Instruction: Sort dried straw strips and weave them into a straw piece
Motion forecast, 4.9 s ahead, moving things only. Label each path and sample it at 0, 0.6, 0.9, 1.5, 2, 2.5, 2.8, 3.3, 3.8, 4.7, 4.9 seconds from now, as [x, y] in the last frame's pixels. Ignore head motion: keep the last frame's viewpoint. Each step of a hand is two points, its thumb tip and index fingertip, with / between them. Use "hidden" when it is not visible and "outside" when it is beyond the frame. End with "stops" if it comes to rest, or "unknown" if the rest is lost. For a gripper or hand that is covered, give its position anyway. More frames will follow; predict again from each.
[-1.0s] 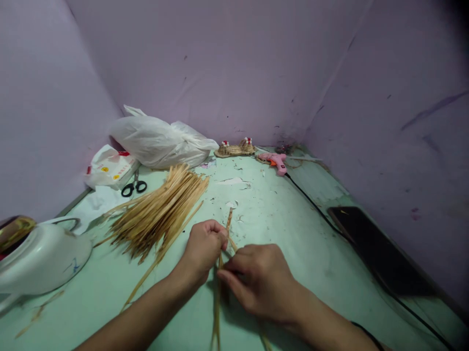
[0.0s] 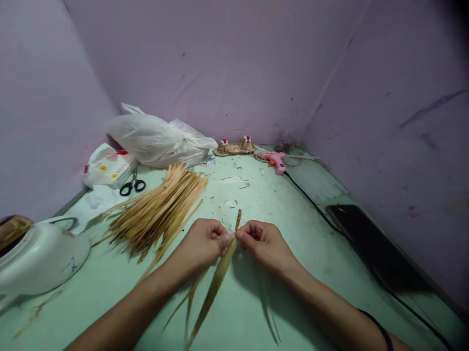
braided straw strips: [235, 239] [236, 237] [233, 237] [231, 236] [225, 236] [233, 238] [236, 238] [236, 236] [233, 238] [235, 241] [246, 243]
left hand: [233, 236]/[228, 247] [236, 236]/[237, 234] [237, 242]/[236, 254] [228, 239]/[228, 243] [228, 236]/[225, 239] [231, 242]/[230, 248] [233, 240]/[227, 250] [234, 235]/[235, 236] [230, 244]/[232, 252] [231, 241]/[230, 246] [244, 246]/[242, 256]
right hand: [237, 235]/[240, 242] [236, 233]/[242, 244] [231, 238]/[235, 244] [235, 241]/[234, 250] [232, 247]/[233, 251] [233, 241]/[237, 246] [236, 233]/[239, 238] [234, 232]/[240, 240] [233, 240]/[233, 231] [241, 219]/[241, 221] [244, 215]/[244, 229]

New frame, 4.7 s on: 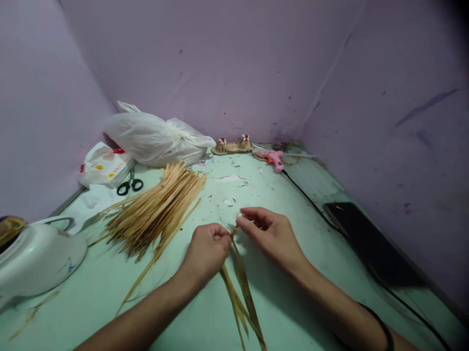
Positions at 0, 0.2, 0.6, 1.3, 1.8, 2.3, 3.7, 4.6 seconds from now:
braided straw strips: [233, 239] [244, 240] [248, 247] [233, 234] [237, 231] [232, 236] [229, 233] [232, 235]
left hand: [229, 240]/[229, 245] [242, 244]/[241, 254] [248, 245]/[243, 259] [234, 237]/[230, 246] [235, 247]/[237, 254] [236, 234]/[235, 228] [232, 233]/[225, 236] [239, 233]/[231, 239]
right hand: [239, 217]/[239, 220] [242, 214]/[242, 227] [240, 214]/[240, 229] [230, 236]/[237, 251] [235, 227]/[234, 235] [231, 231]/[236, 244] [234, 223]/[236, 239] [233, 227]/[233, 237]

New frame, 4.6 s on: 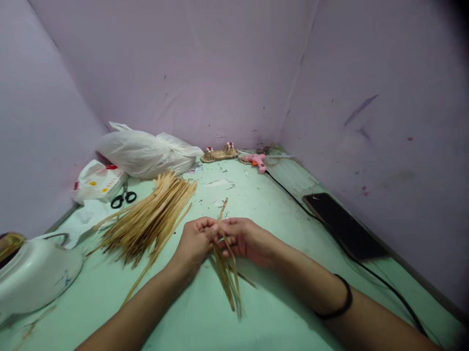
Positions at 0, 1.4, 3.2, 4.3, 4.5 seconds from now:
left hand: [225, 227]/[219, 233] [226, 247]/[229, 253] unknown
right hand: [219, 222]/[220, 231] [225, 220]/[226, 226] [226, 217]/[227, 224] [228, 207]/[221, 231] [218, 233]/[222, 239]

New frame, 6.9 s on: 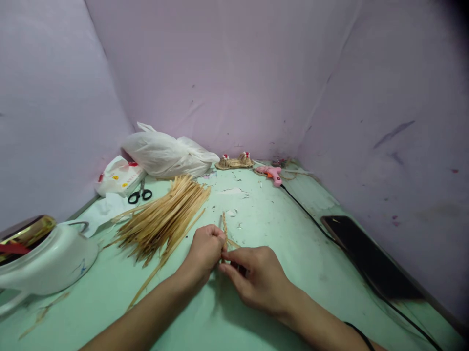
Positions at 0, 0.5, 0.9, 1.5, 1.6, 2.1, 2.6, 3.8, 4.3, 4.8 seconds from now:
braided straw strips: [226, 241] [242, 245] [245, 247] [239, 241] [233, 239] [235, 235] [240, 229] [232, 235] [231, 240] [231, 240]
left hand: [224, 243]/[223, 240] [243, 248]/[238, 255] [244, 252]/[240, 259] [241, 245]/[235, 255] [238, 238]/[232, 250] [234, 241]/[231, 248] [229, 235]/[232, 243] [231, 245]/[231, 249] [228, 244]/[228, 250] [230, 243]/[227, 243]
right hand: [225, 263]/[224, 273] [244, 219]/[244, 228] [244, 218]/[249, 230] [245, 214]/[241, 229] [239, 219]/[236, 233] [233, 243]/[235, 249] [243, 231]/[242, 241] [230, 240]/[231, 246] [235, 242]/[236, 251] [231, 255]/[229, 261]

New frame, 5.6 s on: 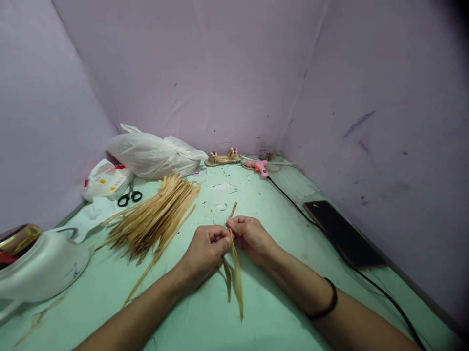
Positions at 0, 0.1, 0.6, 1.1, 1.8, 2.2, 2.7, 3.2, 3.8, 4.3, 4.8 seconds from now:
braided straw strips: [230, 231] [226, 229] [222, 227] [225, 227] [220, 226] [219, 232] [220, 229] [218, 230] [218, 233] [234, 241] [242, 249]
left hand: [233, 240]/[228, 248] [229, 234]/[225, 240] [223, 232]/[220, 235] [216, 231]/[214, 240] [222, 232]/[223, 241] [218, 237]/[218, 246] [224, 237]/[222, 247] [218, 236]/[216, 241] [219, 234]/[214, 239] [230, 246]/[224, 255] [236, 266]/[227, 273]
right hand: [226, 221]/[231, 228] [227, 215]/[227, 229] [225, 235]/[227, 239] [225, 230]/[225, 235] [220, 232]/[223, 240] [221, 236]/[222, 240] [221, 235]/[225, 237] [225, 237]/[226, 243] [218, 257]/[221, 264] [239, 211]/[239, 219] [233, 220]/[237, 224]

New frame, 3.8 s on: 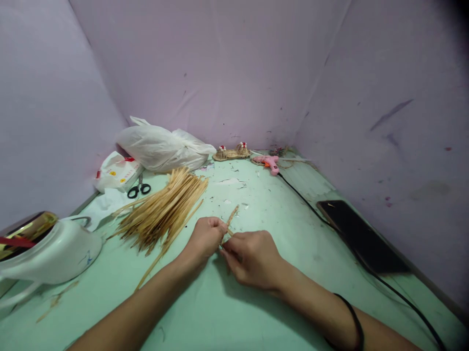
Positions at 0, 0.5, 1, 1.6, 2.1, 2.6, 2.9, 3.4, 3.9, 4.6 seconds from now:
braided straw strips: [226, 228] [243, 237] [251, 245] [239, 231] [235, 227] [235, 185] [231, 172] [232, 171] [236, 175] [232, 172]
left hand: [228, 229]/[223, 234] [239, 242]/[232, 251] [246, 263]/[236, 269] [239, 240]/[230, 247] [234, 232]/[229, 240] [235, 184]/[229, 188] [230, 169]/[227, 171] [228, 170]/[226, 168] [232, 173]/[231, 177] [231, 172]/[230, 177]
right hand: [226, 252]/[229, 260] [248, 206]/[248, 215] [242, 216]/[247, 219] [248, 210]/[239, 203] [239, 216]/[238, 216] [235, 175]/[238, 181] [238, 165]/[238, 167] [238, 166]/[235, 169] [239, 171]/[235, 173] [232, 164]/[233, 165]

